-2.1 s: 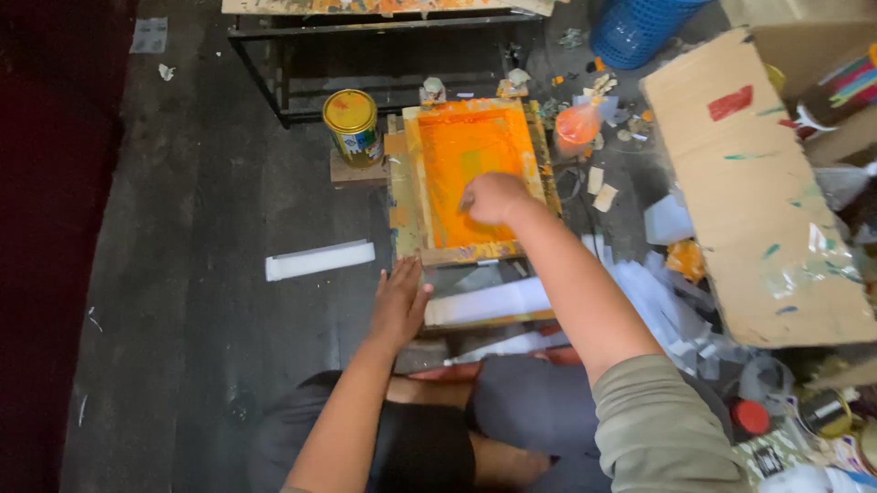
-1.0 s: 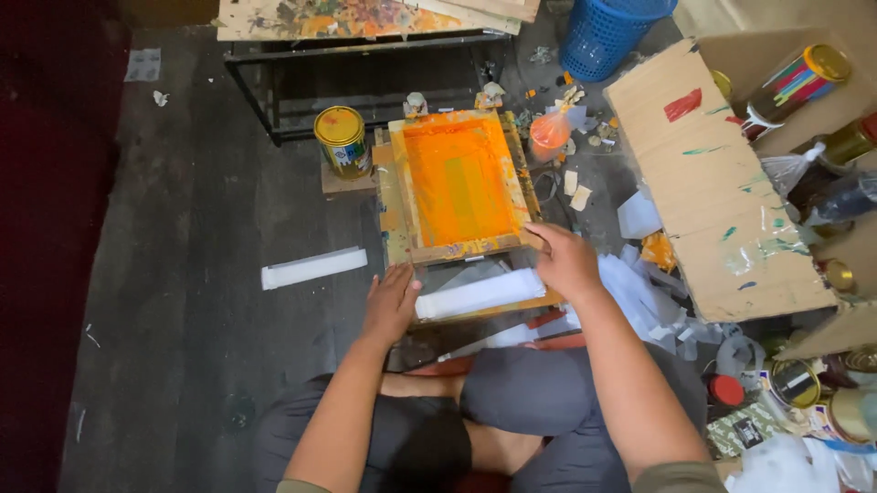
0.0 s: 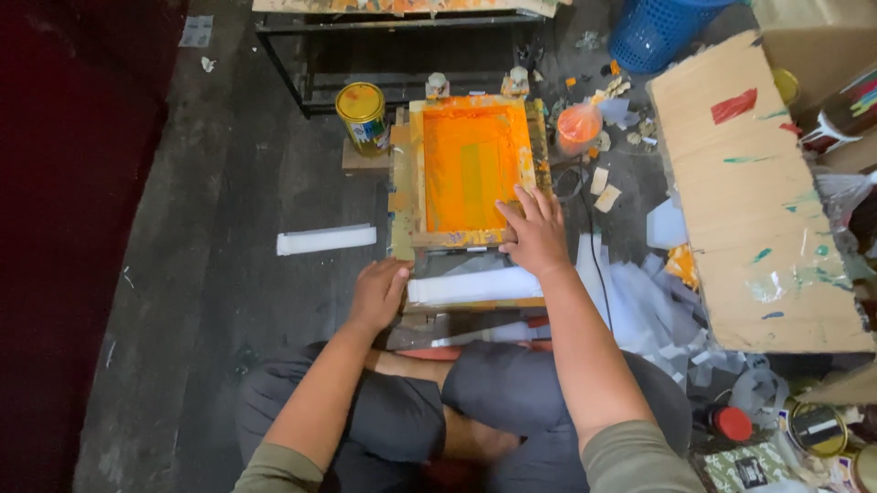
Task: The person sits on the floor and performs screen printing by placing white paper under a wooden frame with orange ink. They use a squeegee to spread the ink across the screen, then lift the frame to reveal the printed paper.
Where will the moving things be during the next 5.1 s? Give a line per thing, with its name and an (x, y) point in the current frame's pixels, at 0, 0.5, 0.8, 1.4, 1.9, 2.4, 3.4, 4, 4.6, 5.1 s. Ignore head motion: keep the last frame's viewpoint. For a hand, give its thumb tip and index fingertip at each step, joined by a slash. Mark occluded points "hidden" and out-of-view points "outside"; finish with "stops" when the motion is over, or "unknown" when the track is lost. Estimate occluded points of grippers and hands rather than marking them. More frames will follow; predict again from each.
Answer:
wooden screen frame with orange ink: (473, 170) (476, 147) (475, 141) (475, 140) (470, 165) stops
wooden squeegee: (526, 216) (541, 175) (543, 159) (541, 162) (523, 213) stops
translucent white paper strip: hidden (477, 232) (476, 226) (446, 225) (412, 261) (425, 257) (453, 270) (423, 252) (416, 247) (388, 261)
left hand: (405, 269)/(413, 264) (464, 264)/(463, 248) (480, 254)/(475, 225) (432, 258)/(431, 254) (366, 263)/(372, 251) (377, 264)/(380, 262) (400, 276)/(399, 278) (370, 262)/(366, 264) (357, 255)/(360, 258) (405, 271)/(410, 268)
right hand: (500, 245)/(496, 203) (510, 212)/(517, 182) (511, 198)/(527, 165) (510, 199)/(530, 161) (506, 236)/(504, 191) (459, 298)/(452, 263) (437, 271)/(429, 266) (471, 241)/(470, 238) (485, 235)/(478, 225) (453, 254)/(447, 241)

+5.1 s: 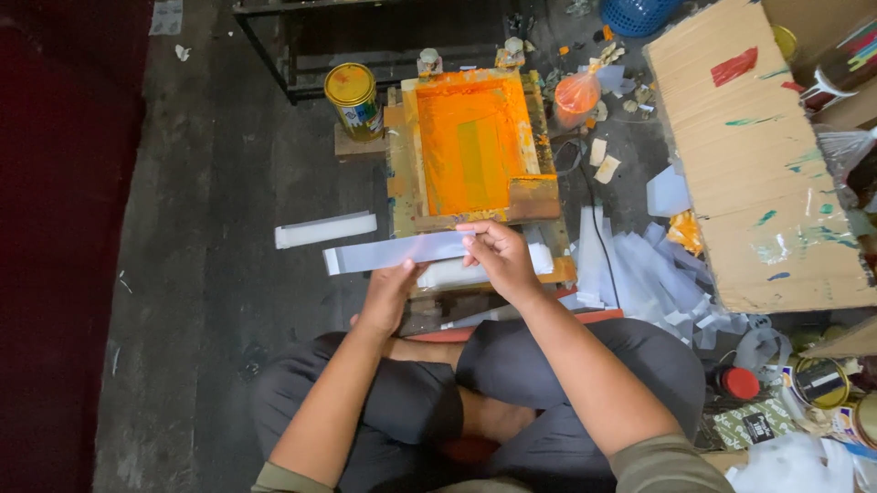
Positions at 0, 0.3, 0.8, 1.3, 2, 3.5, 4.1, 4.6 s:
translucent white paper strip: (397, 252) (385, 267) (420, 235) (442, 226) (443, 231) (446, 231) (456, 235) (481, 254)
left hand: (415, 260)/(418, 257) (431, 273)/(432, 272) (382, 241)/(391, 241) (370, 240)/(365, 229) (378, 244)/(374, 231) (384, 253)/(375, 244) (391, 257)/(379, 250) (413, 268)/(399, 261)
right hand: (464, 240)/(456, 227) (447, 255)/(440, 245) (486, 228)/(479, 215) (505, 217)/(498, 207) (504, 219)/(497, 209) (503, 223)/(508, 198) (485, 240)/(477, 217) (446, 268)/(432, 248)

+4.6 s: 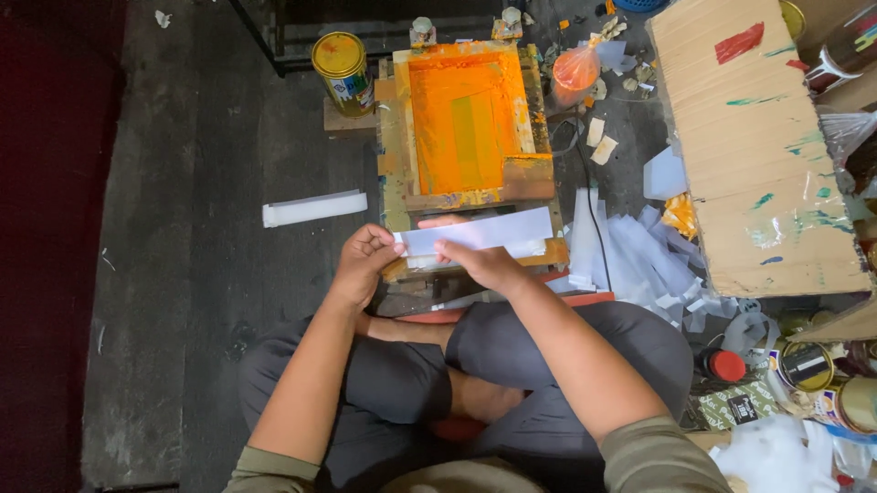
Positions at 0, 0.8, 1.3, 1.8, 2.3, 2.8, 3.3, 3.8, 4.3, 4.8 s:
translucent white paper strip: (474, 233) (484, 240) (467, 236) (440, 225) (419, 217) (412, 214) (410, 213) (404, 215) (379, 238) (375, 258)
left hand: (404, 246)/(390, 239) (414, 251)/(403, 245) (399, 242)/(387, 236) (372, 231)/(359, 219) (348, 223)/(336, 214) (340, 223)/(331, 215) (335, 222)/(330, 211) (331, 229)/(357, 199) (383, 239)/(392, 210) (418, 259)/(415, 245)
right hand: (437, 246)/(423, 226) (430, 250)/(416, 234) (442, 236)/(427, 224) (459, 220)/(445, 207) (476, 207)/(462, 193) (480, 205)/(464, 192) (478, 204)/(471, 192) (471, 209)/(464, 198) (448, 232)/(435, 217) (435, 258)/(414, 233)

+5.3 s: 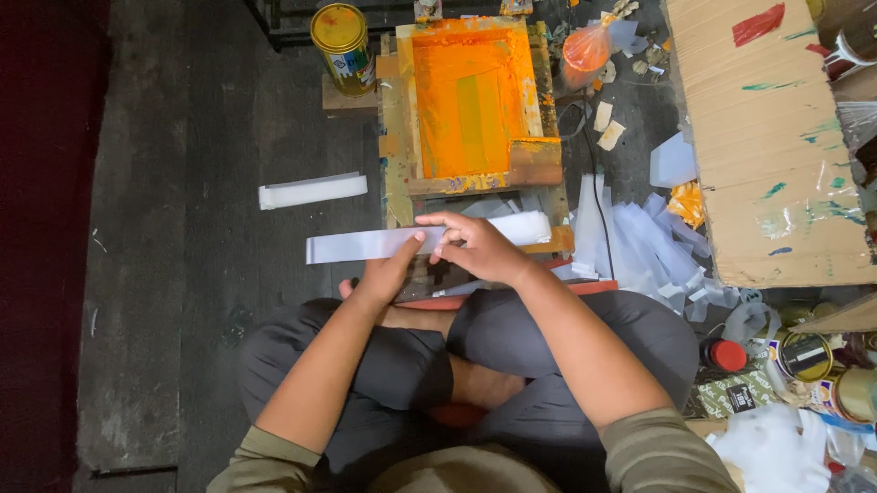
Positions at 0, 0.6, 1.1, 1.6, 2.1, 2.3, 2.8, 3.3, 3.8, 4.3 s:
translucent white paper strip: (375, 245) (390, 233) (421, 215) (453, 200) (457, 200) (457, 200) (457, 200) (456, 198) (454, 199) (418, 186)
left hand: (418, 245)/(420, 240) (405, 219)/(384, 232) (402, 207)/(390, 218) (396, 211)/(414, 220) (397, 214)/(413, 220) (396, 215)/(412, 221) (395, 215)/(407, 217) (393, 215)/(405, 215) (393, 213)/(402, 218) (358, 197)/(361, 204)
right hand: (441, 250)/(416, 219) (469, 230)/(447, 201) (493, 205)/(476, 183) (523, 185)/(514, 174) (529, 182)/(518, 175) (528, 181)/(517, 174) (528, 182)/(517, 174) (526, 182)/(515, 177) (526, 182)/(516, 177) (493, 186)/(489, 178)

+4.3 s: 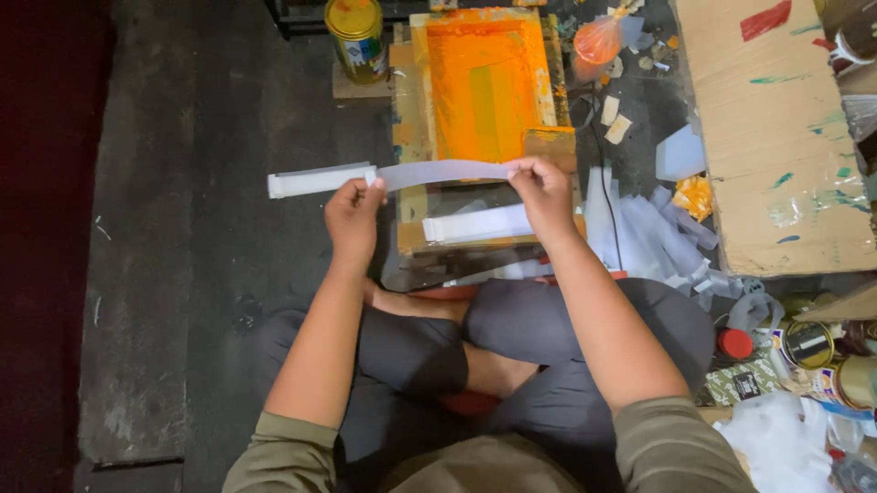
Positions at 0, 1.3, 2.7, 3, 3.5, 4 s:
translucent white paper strip: (441, 171) (324, 181) (324, 185) (325, 184) (310, 179) (326, 184)
left hand: (378, 182)/(381, 189) (286, 196)/(282, 184) (291, 202)/(281, 176) (290, 199)/(284, 177) (287, 189)/(261, 152) (340, 161)/(288, 115)
right hand: (513, 173)/(509, 166) (360, 187)/(363, 178) (361, 187)/(361, 169) (362, 190)/(363, 167) (338, 184)/(332, 146) (489, 219)/(474, 171)

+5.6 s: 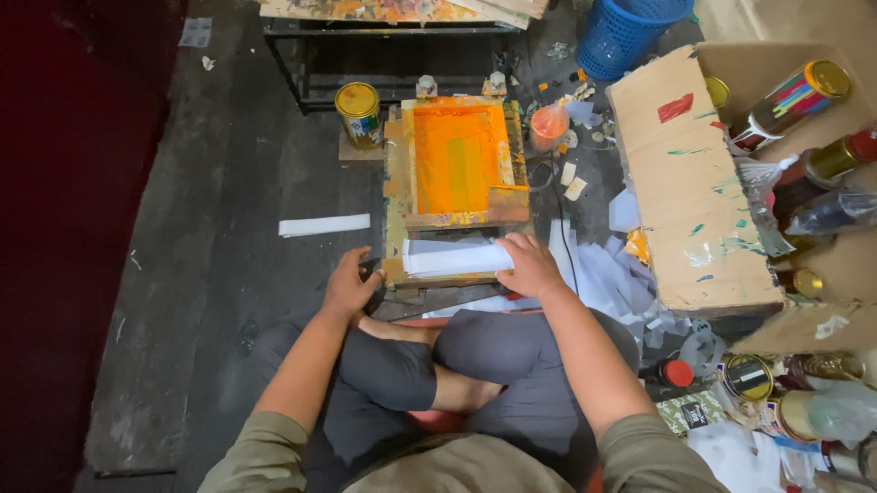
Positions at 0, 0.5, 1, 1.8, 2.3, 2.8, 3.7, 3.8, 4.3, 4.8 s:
translucent white paper strip: hidden hidden (458, 260) (458, 260) (457, 259) (448, 238) (427, 236) stops
left hand: (381, 273)/(368, 251) (388, 274)/(376, 252) (428, 281)/(423, 242) (424, 269)/(416, 243) (407, 263)/(409, 250) (393, 241)/(393, 228) (385, 251)/(383, 239) (385, 252)/(383, 240) (382, 254)/(380, 249) (384, 255)/(381, 251)
right hand: (499, 275)/(497, 244) (497, 277)/(495, 247) (497, 271)/(494, 246) (499, 266)/(495, 246) (500, 261)/(496, 243) (498, 238)/(496, 220) (473, 227)/(479, 210) (470, 230)/(473, 210) (476, 223)/(469, 231) (461, 233)/(455, 246)

